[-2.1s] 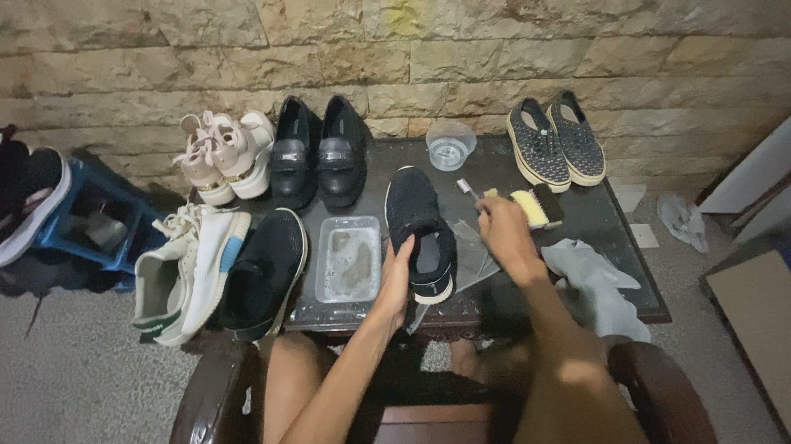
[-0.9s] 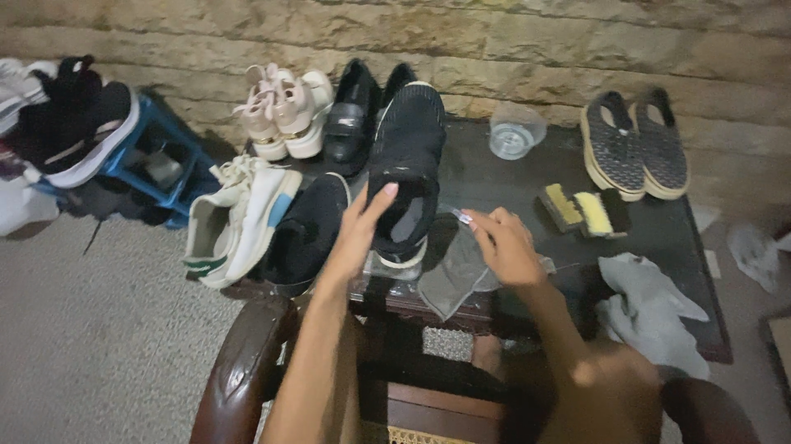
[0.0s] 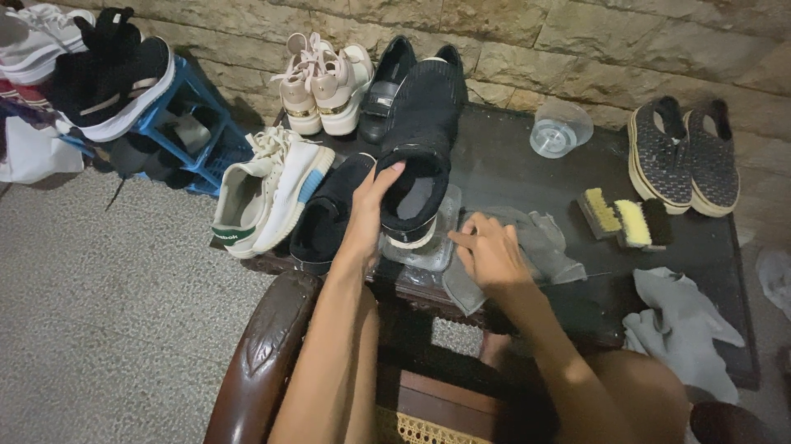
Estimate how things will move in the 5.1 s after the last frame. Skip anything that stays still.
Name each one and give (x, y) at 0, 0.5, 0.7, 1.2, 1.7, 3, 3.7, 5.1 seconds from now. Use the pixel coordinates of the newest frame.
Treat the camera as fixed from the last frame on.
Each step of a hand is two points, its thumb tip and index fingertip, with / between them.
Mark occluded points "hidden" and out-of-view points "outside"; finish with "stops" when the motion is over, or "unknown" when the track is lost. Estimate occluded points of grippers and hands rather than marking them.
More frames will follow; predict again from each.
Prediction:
black slip-on sneaker with white sole: (419, 148) (415, 149) (416, 148) (426, 152) (442, 158) (514, 227) (513, 230) (513, 233)
toothbrush with red handle: (455, 236) (454, 238) (473, 235) (479, 233) (515, 229) (545, 249) (533, 259) (551, 247)
left hand: (406, 161)/(396, 143) (407, 156)/(392, 142) (410, 153)/(391, 140) (426, 166)/(406, 163) (443, 174)/(422, 172) (518, 230)/(523, 220) (522, 221)/(524, 217) (524, 231)/(527, 221)
right hand: (462, 247)/(451, 240) (470, 248)/(457, 238) (492, 245)/(480, 235) (499, 245)/(486, 232) (532, 241)/(521, 224) (550, 257)/(547, 256) (534, 261)/(541, 272) (558, 249)/(565, 261)

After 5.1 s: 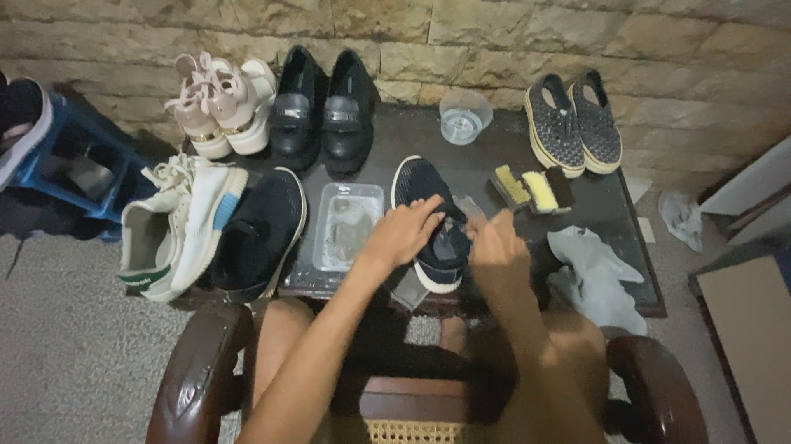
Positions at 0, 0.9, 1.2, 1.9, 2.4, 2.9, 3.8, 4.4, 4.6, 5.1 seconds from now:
black slip-on sneaker with white sole: (431, 221) (435, 222) (434, 221) (435, 225) (436, 224) stops
toothbrush with red handle: (467, 227) (471, 227) (467, 225) (466, 247) (466, 225) (471, 243) (469, 244) (471, 249) (479, 235) (478, 240)
right hand: (473, 228)/(481, 237) (474, 224)/(486, 229) (474, 242)/(483, 248) (473, 253)/(483, 251) (470, 234)/(470, 235) (479, 243)/(493, 247) (468, 245)/(481, 247) (479, 250)/(487, 253) (488, 234)/(495, 241) (476, 244)/(486, 246)

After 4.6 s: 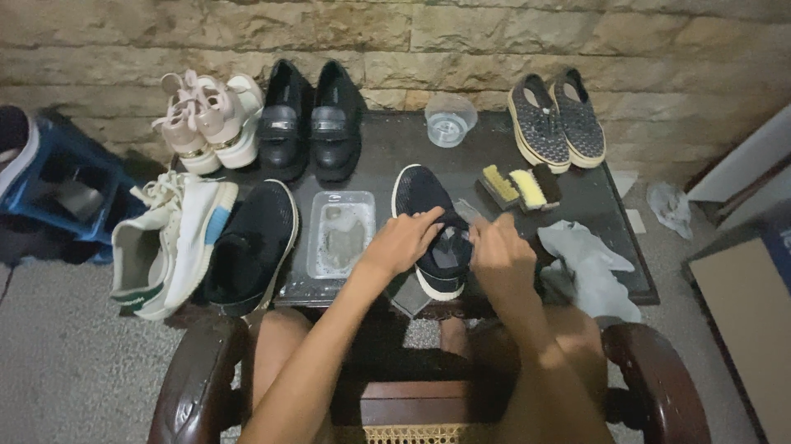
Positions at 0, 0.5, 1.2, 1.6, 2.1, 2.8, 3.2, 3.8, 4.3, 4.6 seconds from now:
black slip-on sneaker with white sole: (433, 229) (431, 227) (428, 230) (428, 229) (399, 213) (355, 176) stops
toothbrush with red handle: (468, 234) (467, 239) (443, 243) (454, 255) (469, 228) hidden hidden (416, 250) (406, 249) (398, 254)
left hand: (436, 226)/(443, 215) (431, 218)/(433, 208) (431, 220)/(438, 211) (433, 236)/(436, 211) (375, 208)/(383, 187) (333, 182)/(330, 151) (326, 180)/(322, 150) stops
right hand: (476, 233)/(484, 240) (466, 243)/(475, 244) (447, 237)/(445, 241) (461, 257)/(458, 257) (476, 234)/(474, 229) (383, 249)/(392, 261) (386, 257)/(393, 266) (408, 253)/(406, 248) (396, 255)/(401, 252) (388, 262)/(399, 264)

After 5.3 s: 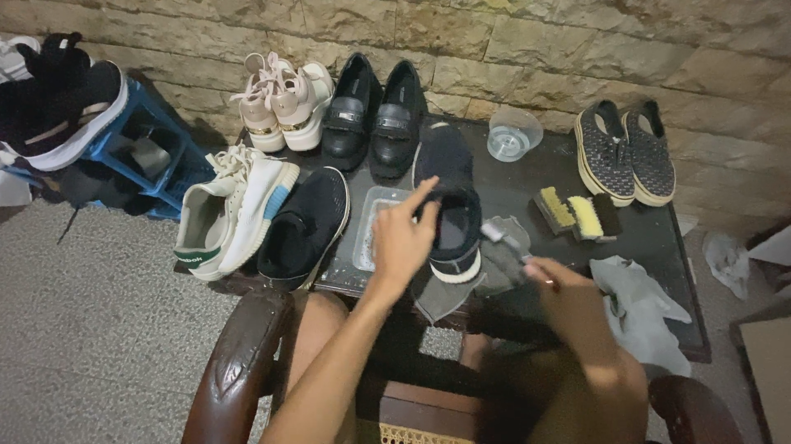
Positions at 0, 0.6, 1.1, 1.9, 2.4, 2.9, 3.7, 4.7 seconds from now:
black slip-on sneaker with white sole: (447, 201) (474, 230) (479, 235) (481, 238) (484, 239) stops
toothbrush with red handle: (524, 257) (503, 254) (493, 249) (506, 252) (498, 269) (500, 272) (503, 263) (516, 252)
left hand: (431, 208)/(436, 181) (475, 225)/(475, 213) (474, 226)/(472, 220) (479, 232)/(474, 228) (480, 234)/(474, 229) (480, 230)/(486, 215) (478, 229)/(478, 211) (497, 241)/(467, 193)
right hand: (532, 269)/(529, 263) (508, 261)/(506, 246) (495, 263)/(505, 267) (501, 258)/(518, 257) (486, 274)/(485, 264) (489, 275)/(504, 271) (510, 268)/(519, 284) (521, 260)/(531, 270)

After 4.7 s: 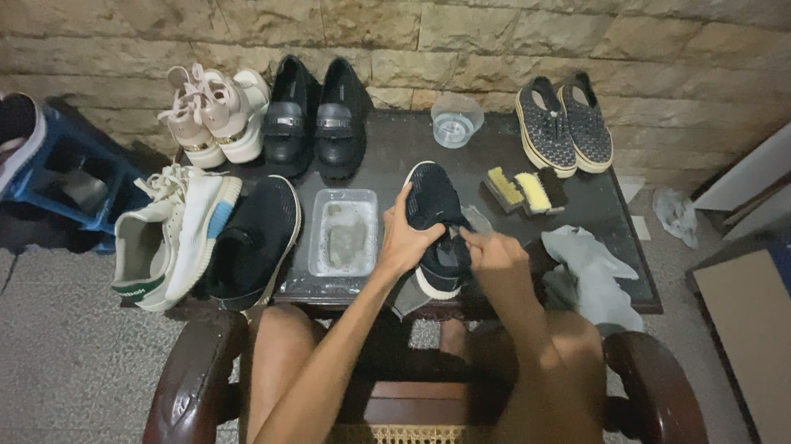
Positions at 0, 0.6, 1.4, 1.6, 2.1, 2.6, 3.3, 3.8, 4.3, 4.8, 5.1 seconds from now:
toothbrush with red handle: (463, 236) (474, 241) (465, 245) (469, 239) (467, 247) (464, 249) (456, 256) (463, 245) (469, 244) stops
left hand: (442, 228)/(409, 184) (444, 225)/(429, 204) (439, 225)/(429, 208) (438, 221)/(431, 207) (437, 225)/(434, 214) (442, 232)/(436, 215) (428, 228)/(432, 207) (434, 228)/(437, 213) (440, 231)/(441, 217) stops
right hand: (469, 243)/(479, 252) (480, 253)/(493, 253) (462, 249)/(477, 260) (472, 241)/(484, 253) (466, 250)/(480, 264) (460, 257)/(477, 259) (445, 261)/(457, 272) (457, 250)/(474, 255) (478, 249)/(492, 258) (481, 248)/(497, 248) (482, 251)/(497, 256)

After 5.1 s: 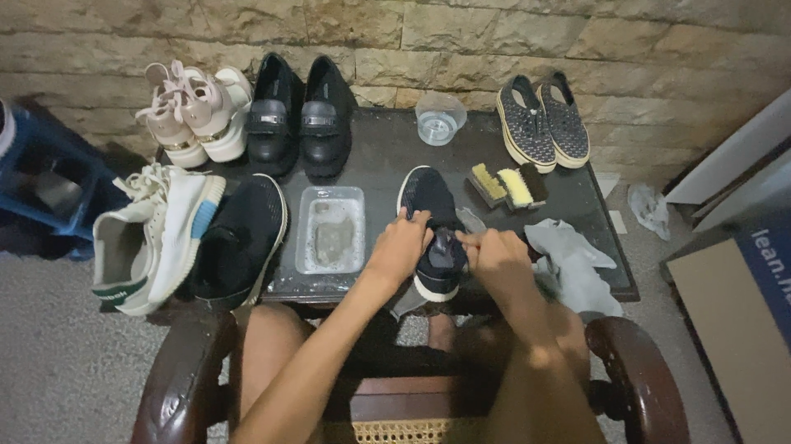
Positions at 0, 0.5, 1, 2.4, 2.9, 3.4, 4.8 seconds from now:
toothbrush with red handle: (461, 239) (460, 236) (458, 249) (454, 246) (448, 254) (457, 259) (454, 238)
left hand: (427, 230)/(428, 217) (427, 232)/(428, 217) (427, 230)/(430, 210) (433, 231)/(437, 209) (423, 231)/(427, 211) (423, 229)/(424, 208) (409, 237)/(415, 201)
right hand: (469, 246)/(484, 251) (465, 238)/(480, 247) (461, 249)/(475, 257) (458, 240)/(472, 249) (444, 251)/(463, 260) (462, 261)/(478, 269) (456, 243)/(470, 254)

